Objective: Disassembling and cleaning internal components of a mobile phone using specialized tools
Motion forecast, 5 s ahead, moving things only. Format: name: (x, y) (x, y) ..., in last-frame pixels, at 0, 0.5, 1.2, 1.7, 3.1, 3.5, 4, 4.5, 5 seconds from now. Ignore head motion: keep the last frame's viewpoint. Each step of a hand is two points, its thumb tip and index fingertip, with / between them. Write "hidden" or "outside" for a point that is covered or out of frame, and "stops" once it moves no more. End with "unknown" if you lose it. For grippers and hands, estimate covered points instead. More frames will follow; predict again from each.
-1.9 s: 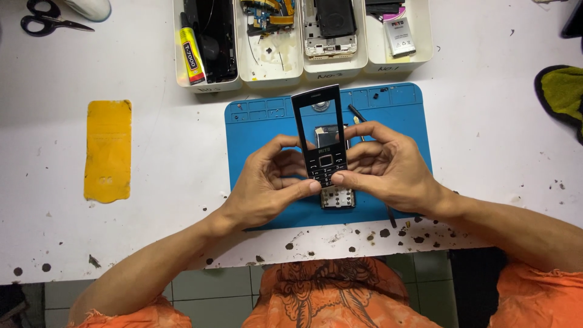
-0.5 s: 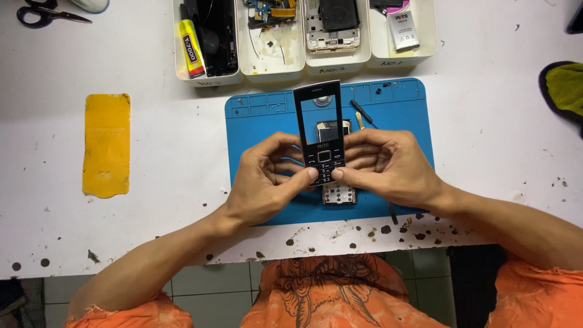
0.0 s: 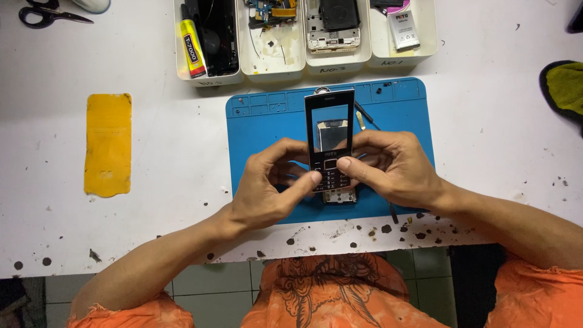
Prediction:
black phone front housing with keypad: (330, 142) (328, 154) (319, 143) (315, 141) (311, 133) (305, 128) stops
gold metal double-ended pry tool: (376, 167) (376, 167) (376, 167) hidden (374, 168) (395, 137) (446, 124) (431, 143) (432, 156)
left hand: (319, 174)/(321, 154) (314, 163)/(318, 159) (312, 171)/(318, 122) (304, 171)/(312, 117) (302, 163)/(305, 113) (304, 165)/(295, 106) (308, 166)/(300, 110) stops
right hand: (342, 163)/(335, 151) (343, 173)/(332, 167) (330, 183)/(319, 155) (332, 184)/(333, 152) (376, 176)/(388, 184) (402, 152)/(400, 158) (377, 154)/(393, 136) (364, 163)/(381, 146) (366, 167)/(378, 154)

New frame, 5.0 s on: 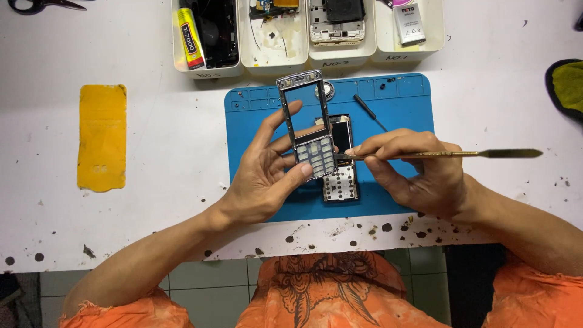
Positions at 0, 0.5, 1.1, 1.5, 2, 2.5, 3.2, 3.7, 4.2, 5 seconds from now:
gold metal double-ended pry tool: (437, 155) (414, 198) (431, 177) (435, 123) (414, 112) (409, 123) (435, 171) (438, 145) (424, 115) (415, 140)
left hand: (313, 166)/(299, 104) (312, 165)/(299, 108) (310, 164)/(295, 105) (308, 162)/(292, 102) (306, 160)/(291, 100) (305, 160)/(298, 114) (308, 164)/(298, 115) (308, 162)/(298, 114) (307, 161)/(299, 113) (303, 160)/(294, 109)
right hand: (369, 165)/(383, 151) (360, 183)/(366, 174) (366, 176)/(373, 166) (375, 149)/(388, 135) (376, 137)/(388, 124) (366, 147)/(378, 136) (372, 170)/(381, 162) (374, 157)/(389, 145) (372, 138)/(387, 125) (371, 152)/(389, 141)

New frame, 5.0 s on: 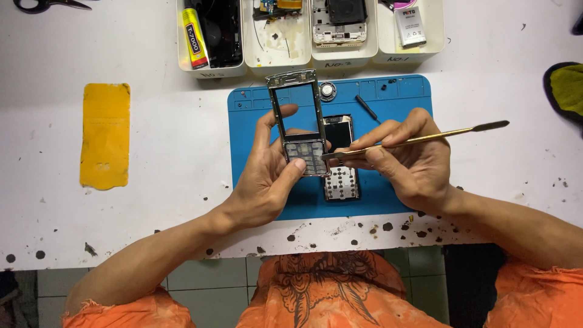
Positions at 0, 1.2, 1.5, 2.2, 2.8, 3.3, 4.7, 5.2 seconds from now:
black phone front housing with keypad: (299, 125) (301, 127) (304, 126) (314, 132) (324, 142) (325, 144) (323, 139) (320, 131)
gold metal double-ended pry tool: (415, 140) (427, 172) (437, 161) (427, 176) (422, 122) (408, 117) (390, 130) (448, 126)
left hand: (305, 159)/(297, 110) (308, 165)/(300, 116) (315, 161)/(305, 119) (321, 169)/(313, 121) (320, 174)/(322, 127) (323, 176)/(324, 128) (321, 171)/(321, 121) (319, 169)/(318, 114)
right hand: (372, 152)/(390, 142) (369, 177)/(377, 169) (375, 162)/(390, 150) (371, 169)/(372, 168) (367, 150)/(379, 137) (368, 143)/(376, 133) (358, 155)/(368, 144) (388, 147)/(398, 133)

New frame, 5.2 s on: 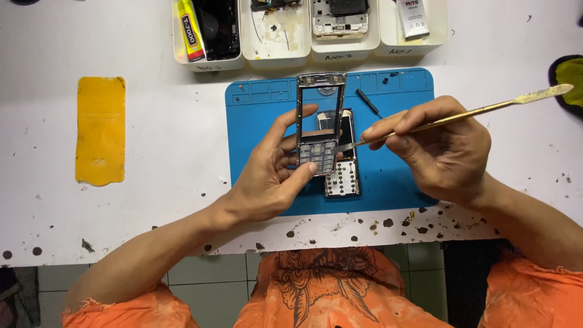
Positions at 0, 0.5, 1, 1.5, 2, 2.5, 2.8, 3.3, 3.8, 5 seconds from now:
black phone front housing with keypad: (319, 125) (327, 134) (328, 135) (333, 139) (327, 137) (321, 128) (316, 123) (312, 122) (280, 100) (302, 120)
gold metal double-ended pry tool: (451, 119) (434, 141) (431, 159) (412, 119) (411, 132) (404, 120) (386, 145) (380, 149) stops
left hand: (319, 164)/(318, 108) (321, 171)/(324, 115) (322, 172)/(324, 117) (325, 176)/(330, 119) (316, 165)/(326, 116) (312, 157)/(318, 106) (308, 151)/(313, 99) (307, 150)/(310, 98) (276, 123)/(277, 80) (295, 136)/(302, 103)
right hand: (389, 141)/(399, 127) (369, 151)/(375, 144) (371, 161)/(367, 160) (367, 144)/(371, 136) (368, 151)/(373, 142) (405, 156)/(403, 128) (385, 173)/(380, 138) (379, 157)/(370, 126) (366, 142)/(357, 138) (310, 151)/(303, 133)

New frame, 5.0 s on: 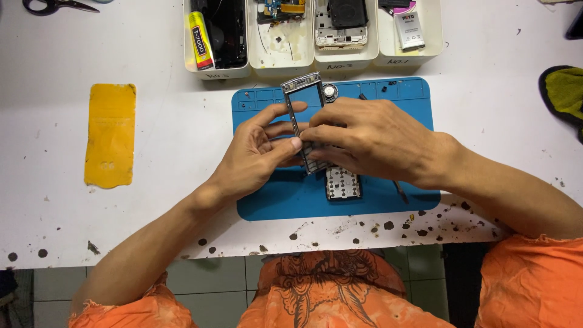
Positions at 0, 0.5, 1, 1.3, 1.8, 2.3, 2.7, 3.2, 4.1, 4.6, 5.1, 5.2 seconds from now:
left hand: (301, 140)/(308, 108) (296, 131)/(304, 102) (293, 128)/(300, 100) (297, 133)/(305, 105) (298, 135)/(307, 106) (291, 126)/(297, 98) (294, 133)/(300, 104) (300, 139)/(309, 111) stops
right hand: (315, 154)/(308, 137) (318, 150)/(304, 136) (321, 145)/(312, 135) (317, 148)/(317, 133) (317, 145)/(318, 130) (322, 138)/(306, 132) (312, 146)/(314, 134) (316, 149)/(305, 137) (316, 148)/(307, 144) (311, 151)/(308, 141) stops

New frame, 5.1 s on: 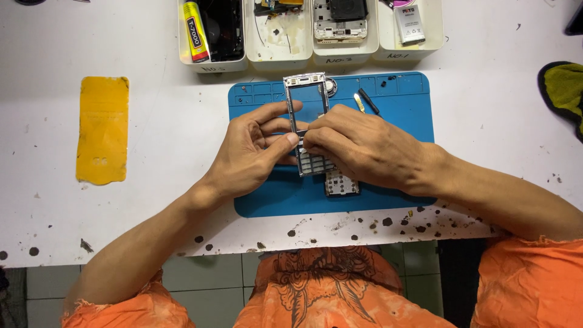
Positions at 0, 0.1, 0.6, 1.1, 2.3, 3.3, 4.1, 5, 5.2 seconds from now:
black phone front housing with keypad: (310, 124) (309, 125) (312, 124) (300, 120) (301, 125) (299, 125) (295, 118) (284, 153) (286, 156)
left hand: (298, 135)/(304, 105) (297, 136)/(304, 105) (303, 141)/(306, 101) (291, 135)/(293, 97) (291, 141)/(294, 103) (290, 142)/(292, 103) (292, 139)/(297, 112) (282, 175)/(282, 159) (285, 166)/(283, 155)
right hand: (310, 149)/(309, 140) (311, 147)/(309, 140) (314, 144)/(312, 138) (312, 138)/(298, 134) (301, 155)/(295, 144) (302, 149)/(295, 146) (303, 139)/(298, 138) (303, 152)/(294, 154) (303, 156)/(294, 157)

